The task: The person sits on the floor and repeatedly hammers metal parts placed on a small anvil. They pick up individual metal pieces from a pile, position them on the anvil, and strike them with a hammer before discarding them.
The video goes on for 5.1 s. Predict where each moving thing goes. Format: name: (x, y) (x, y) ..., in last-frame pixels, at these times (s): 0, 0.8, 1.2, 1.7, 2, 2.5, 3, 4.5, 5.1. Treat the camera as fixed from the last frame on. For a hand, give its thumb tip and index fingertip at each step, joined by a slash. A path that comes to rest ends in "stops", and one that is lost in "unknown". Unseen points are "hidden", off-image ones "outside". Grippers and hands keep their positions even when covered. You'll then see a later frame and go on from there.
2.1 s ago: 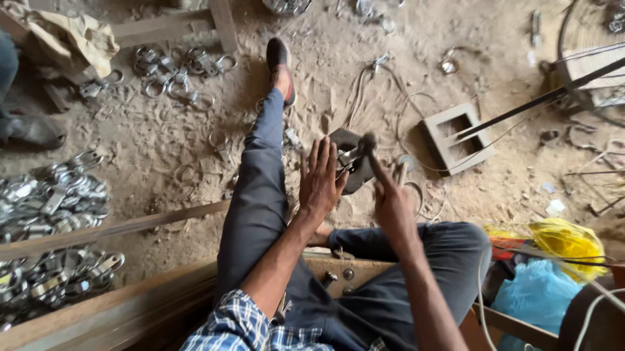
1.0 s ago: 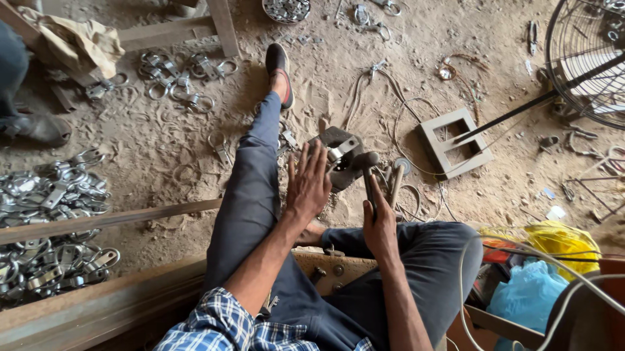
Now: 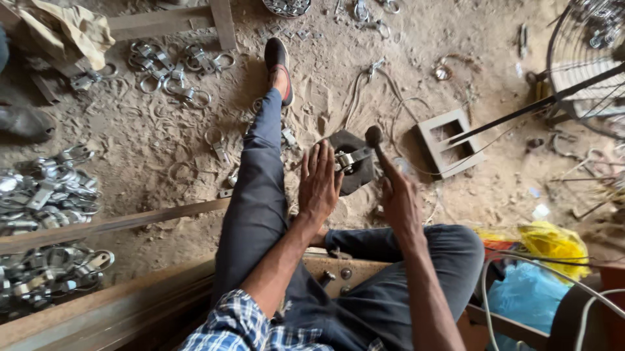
dark-handled hammer: (383, 164) (398, 192) (383, 212) (387, 211) (389, 201) (403, 171) (426, 161) (395, 213) (380, 211)
left hand: (344, 172)/(330, 145) (344, 169)/(330, 144) (342, 169)/(329, 143) (341, 168)/(326, 143) (343, 170)/(330, 143) (344, 173)/(332, 145) (342, 173)/(330, 145) (339, 167)/(328, 139) (346, 189)/(327, 142)
right hand: (386, 177)/(383, 152) (397, 203)/(407, 183) (390, 215)/(389, 202) (386, 214)/(386, 204) (386, 209)/(393, 189) (398, 185)/(404, 160) (410, 177)/(423, 150) (396, 213)/(398, 201) (377, 213)/(381, 198)

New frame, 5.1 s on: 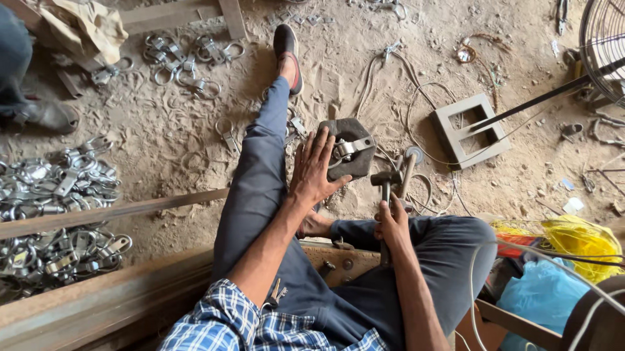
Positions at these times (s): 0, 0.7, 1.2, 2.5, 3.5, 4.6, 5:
dark-handled hammer: (386, 203) (398, 148) (396, 212) (427, 142) (390, 213) (378, 206) (377, 205)
left hand: (350, 181)/(331, 133) (352, 184)/(332, 133) (348, 169)/(338, 137) (344, 156)/(330, 129) (354, 182)/(332, 125) (355, 177)/(336, 126) (353, 177)/(337, 128)
right hand: (382, 205)/(388, 190) (396, 168)/(411, 139) (393, 221)/(402, 204) (415, 172)/(434, 145) (393, 207)/(390, 210) (377, 202)/(374, 205) (377, 201)/(373, 202)

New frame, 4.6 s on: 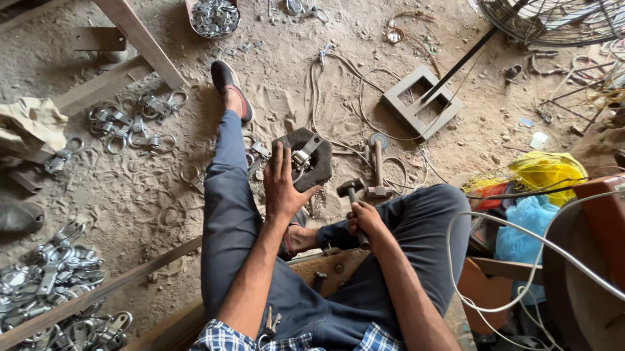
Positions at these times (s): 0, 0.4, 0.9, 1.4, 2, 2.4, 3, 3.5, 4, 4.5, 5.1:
dark-handled hammer: (355, 207) (354, 206) (354, 208) (354, 209) (353, 207) (356, 188) (331, 163) (335, 189) (331, 181) (334, 182) (330, 193)
shiny metal ring clamp: (303, 156) (302, 154) (303, 154) (303, 155) (302, 154) (304, 159) (308, 160) (305, 162) (266, 171) outside outside
left hand: (320, 188)/(285, 147) (319, 188)/(287, 148) (319, 188)/(287, 148) (320, 189)/(288, 150) (320, 189)/(286, 149) (318, 190)/(281, 151) (317, 191)/(284, 150) (305, 181)/(283, 159) (259, 178)/(253, 169) outside/(253, 12) (288, 189)/(281, 187)
right hand: (353, 203)/(351, 206) (353, 202)/(349, 205) (352, 203)/(350, 208) (352, 204)/(350, 209) (352, 202)/(348, 207) (356, 201)/(363, 177) (341, 178)/(336, 146) (339, 213)/(342, 182) (336, 207)/(338, 174) (338, 208)/(340, 175) (327, 212)/(338, 185)

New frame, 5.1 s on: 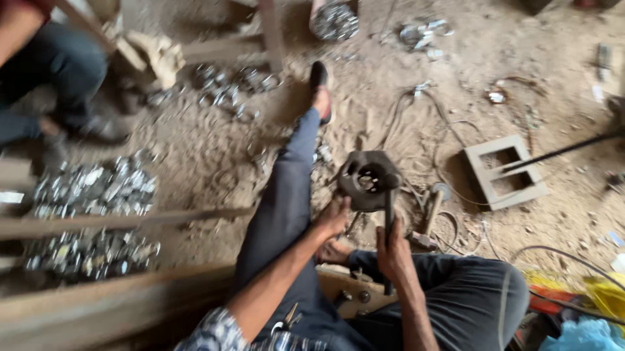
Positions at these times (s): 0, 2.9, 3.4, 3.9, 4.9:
dark-handled hammer: (390, 214) hidden (404, 229) (396, 232) (391, 234)
shiny metal ring clamp: hidden (254, 145) (223, 118) (218, 117) (338, 191)
left hand: (349, 195)/(341, 190) (251, 149)/(250, 162) (223, 134)/(227, 132) (219, 141)/(221, 136) (353, 196)/(341, 180)

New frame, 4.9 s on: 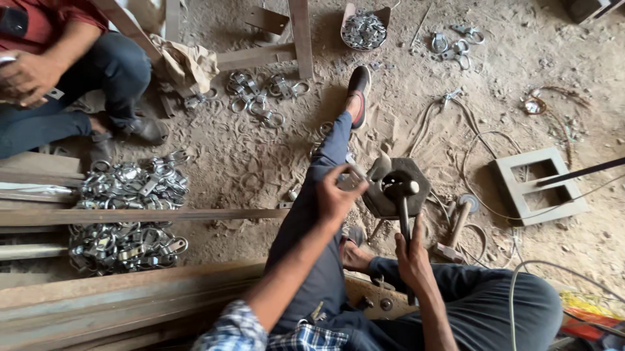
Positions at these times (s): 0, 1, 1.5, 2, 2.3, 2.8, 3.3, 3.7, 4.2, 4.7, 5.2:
dark-handled hammer: (404, 222) (407, 221) (406, 221) (407, 221) (408, 220) (408, 221) (406, 220) (405, 220) (397, 212) stops
shiny metal ring clamp: (352, 177) (380, 177) (379, 177) (380, 178) (381, 176) (380, 176) (381, 177) (380, 177) (377, 171) (378, 164) (379, 190)
left hand: (366, 182)/(355, 167) (374, 189)/(369, 168) (374, 188)/(368, 168) (373, 189)/(369, 169) (373, 189)/(369, 169) (374, 189)/(369, 170) (374, 189)/(368, 169) (373, 189)/(368, 170) (370, 186)/(368, 168) (370, 189)/(354, 161) (353, 200)/(354, 188)
right hand: (398, 235)/(422, 212) (403, 235)/(420, 212) (402, 235)/(420, 213) (402, 234)/(421, 212) (403, 233)/(421, 210) (403, 235)/(421, 213) (401, 237)/(422, 213) (397, 240)/(421, 213) (389, 237)/(414, 210) (386, 235)/(409, 213) (386, 239)/(410, 216)

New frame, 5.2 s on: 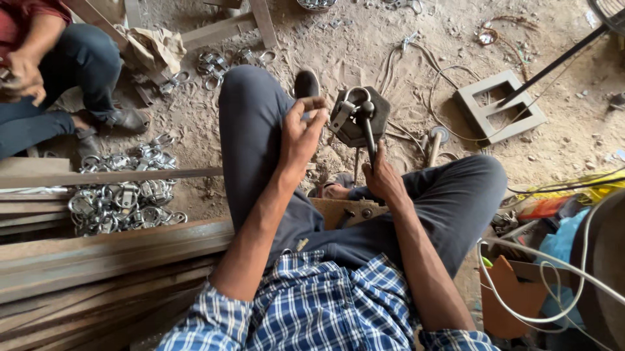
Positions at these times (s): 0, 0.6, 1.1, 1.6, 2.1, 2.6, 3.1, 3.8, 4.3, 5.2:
left hand: (325, 112)/(325, 104) (340, 123)/(338, 111) (341, 126)/(340, 113) (334, 121)/(334, 111) (328, 129)/(330, 115) (276, 154)/(278, 137) (274, 151)/(279, 141) (278, 155)/(276, 135) (281, 149)/(273, 118) (278, 148)/(271, 120)
right hand: (365, 164)/(384, 140) (372, 148)/(359, 159) (350, 212)/(342, 220) (345, 173)/(341, 170) (408, 187)/(419, 164) (431, 190)/(449, 177) stops

